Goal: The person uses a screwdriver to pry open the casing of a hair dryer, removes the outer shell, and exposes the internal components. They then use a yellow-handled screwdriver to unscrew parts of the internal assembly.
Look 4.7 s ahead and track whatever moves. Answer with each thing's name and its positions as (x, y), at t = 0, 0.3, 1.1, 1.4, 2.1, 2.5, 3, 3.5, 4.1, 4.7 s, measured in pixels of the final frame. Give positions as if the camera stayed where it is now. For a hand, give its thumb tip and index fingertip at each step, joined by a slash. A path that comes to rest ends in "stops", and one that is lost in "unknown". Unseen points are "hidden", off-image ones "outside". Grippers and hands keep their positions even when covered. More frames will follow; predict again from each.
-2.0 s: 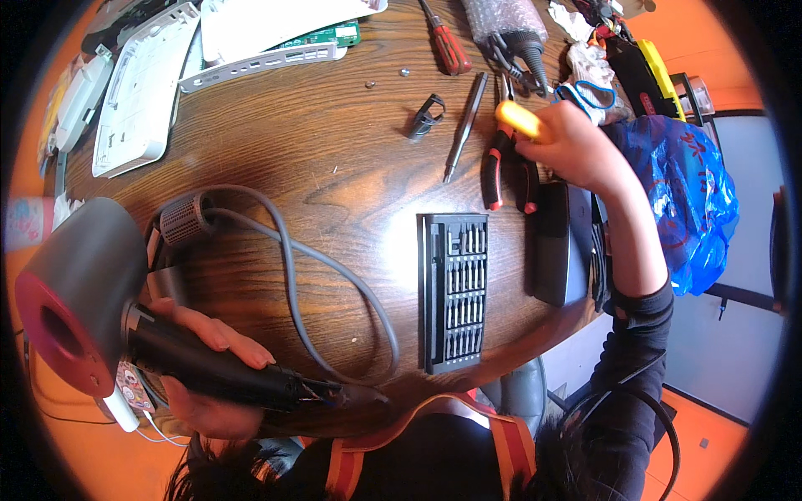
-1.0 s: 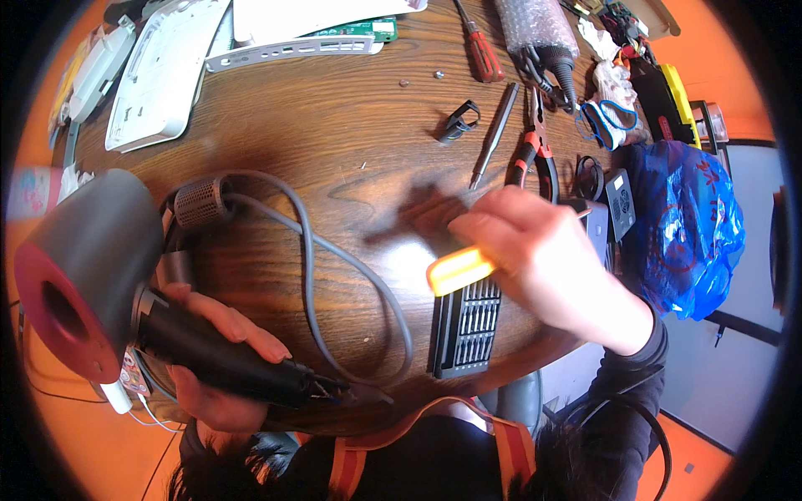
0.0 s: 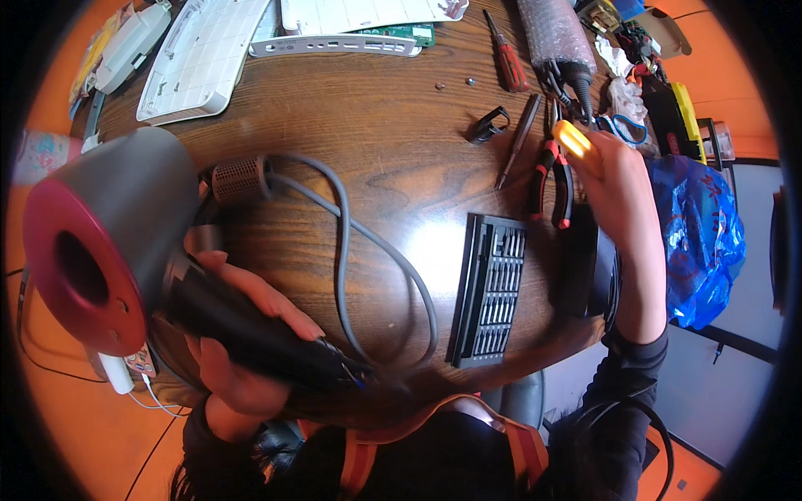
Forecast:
grey and pink hair dryer: (169, 276) (174, 275) (186, 281) (188, 277) (199, 274) (197, 274) (192, 257) (197, 261) (304, 208) (404, 225)
yellow-handled screwdriver: (583, 148) (570, 155) (546, 141) (573, 129) (608, 212) (610, 190) (601, 194) (616, 198) (607, 189) (594, 197)
left hand: (187, 338)/(219, 243) (193, 320)/(218, 228) (207, 303)/(228, 218) (207, 302)/(226, 215) (211, 298)/(234, 218) (213, 295)/(236, 216) (194, 263)/(243, 197) (201, 267)/(242, 206) (319, 218)/(317, 214) (396, 218)/(328, 212)
right hand: (568, 164)/(574, 160) (561, 165)/(577, 163) (522, 163)/(549, 151) (539, 145)/(578, 149) (630, 189)/(622, 193) (631, 176)/(623, 181) (606, 193)/(609, 185) (629, 192)/(622, 190) (624, 181)/(616, 181) (602, 193)/(606, 187)

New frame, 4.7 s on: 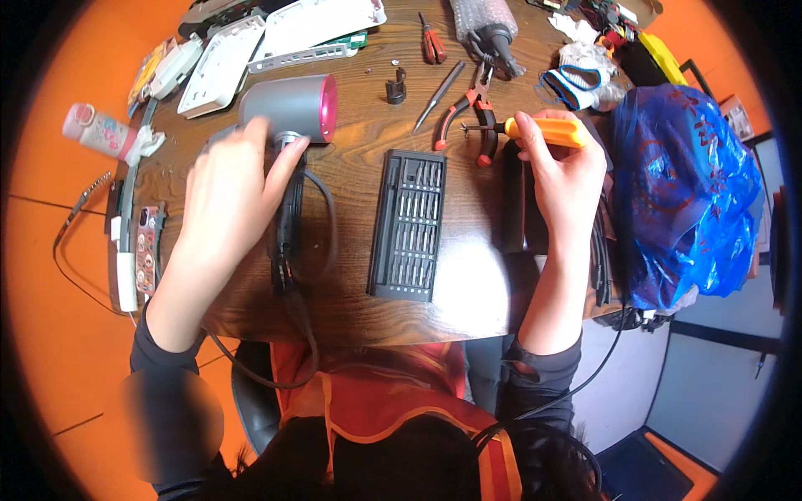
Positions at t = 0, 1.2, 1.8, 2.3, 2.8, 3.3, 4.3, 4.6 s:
grey and pink hair dryer: (291, 138) (284, 125) (298, 136) (193, 105) (222, 115) (222, 114) (232, 120) (222, 111)
yellow-handled screwdriver: (519, 128) (543, 127) (558, 123) (397, 178) (404, 193) (373, 195) (344, 181) (349, 171)
left hand: (299, 143)/(262, 145) (423, 89)/(437, 72) (312, 166)/(286, 173) (175, 125)/(233, 105) (198, 121)/(241, 121) (212, 128)/(251, 123) (214, 111)/(238, 119) (211, 111)/(235, 119)
right hand: (522, 119)/(532, 117) (553, 115)/(558, 117) (578, 122)/(572, 113) (436, 213)/(447, 155) (426, 209)/(447, 167) (450, 235)/(424, 185) (377, 194)/(363, 162) (380, 168)/(371, 129)

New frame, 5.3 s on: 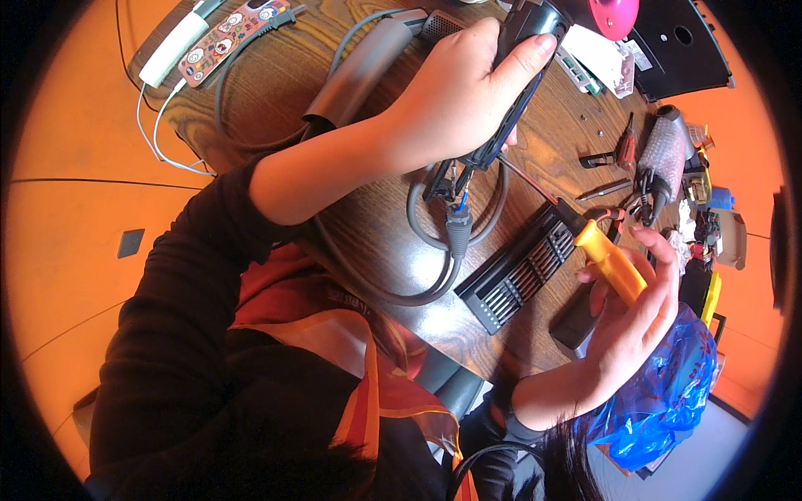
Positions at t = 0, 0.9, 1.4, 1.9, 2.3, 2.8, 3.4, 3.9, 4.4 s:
grey and pink hair dryer: (533, 28) (543, 36) (539, 36) (532, 33) (522, 35) (505, 10) outside outside outside
yellow-handled screwdriver: (590, 238) (587, 239) (592, 237) (580, 234) (591, 231) (580, 218) (545, 195) (544, 196) (604, 208)
left hand: (551, 48)/(518, 74) (549, 59)/(528, 80) (553, 64)/(518, 92) (542, 51)/(516, 81) (532, 36)/(515, 73) (496, 8)/(500, 48) outside outside outside
right hand: (663, 269)/(640, 232) (605, 263)/(646, 242) (631, 273)/(632, 267) (616, 273)/(633, 264) (623, 268)/(640, 248) (640, 245)/(625, 215) (539, 242)/(560, 212) (531, 239)/(557, 213) (595, 254)/(621, 236)

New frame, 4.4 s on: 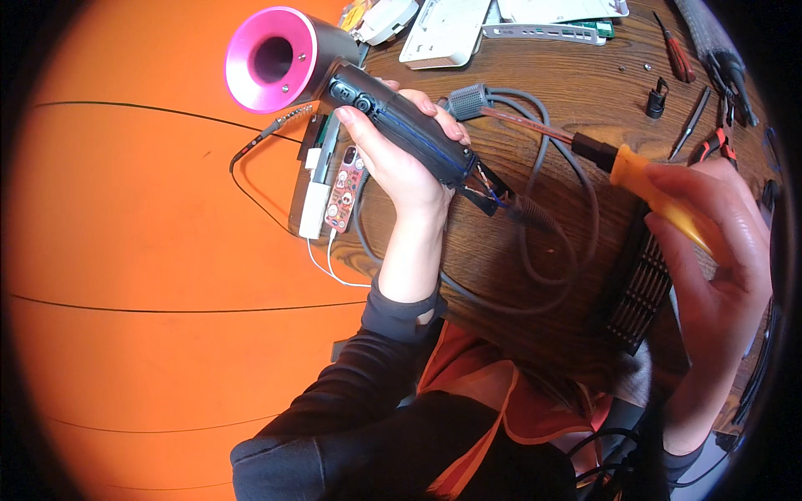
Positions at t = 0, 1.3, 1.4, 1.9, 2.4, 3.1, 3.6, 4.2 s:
grey and pink hair dryer: (345, 85) (385, 84) (388, 85) (388, 83) (400, 77) (504, 93) (513, 112) (535, 108)
yellow-handled screwdriver: (627, 169) (598, 157) stops
slim grey precision screwdriver: (692, 120) (692, 120) (692, 120) (683, 128) (674, 136) (704, 129) (696, 168) hidden
small screwdriver bit: (670, 158) (670, 158) (670, 158) hidden hidden (674, 197) (624, 200) (620, 195)
left hand: (329, 117)/(391, 84) (383, 114)/(435, 85) (387, 112)/(440, 87) (391, 110)/(442, 86) (394, 103)/(451, 90) (527, 117)/(509, 135) (520, 141)/(485, 127) (597, 197)/(604, 186)
right hand: (664, 221)/(664, 184) (698, 135)/(693, 119) (705, 112)/(708, 110) (686, 107)/(703, 97) (682, 122)/(690, 120) (694, 137)/(725, 113) (698, 158)/(699, 151) unknown

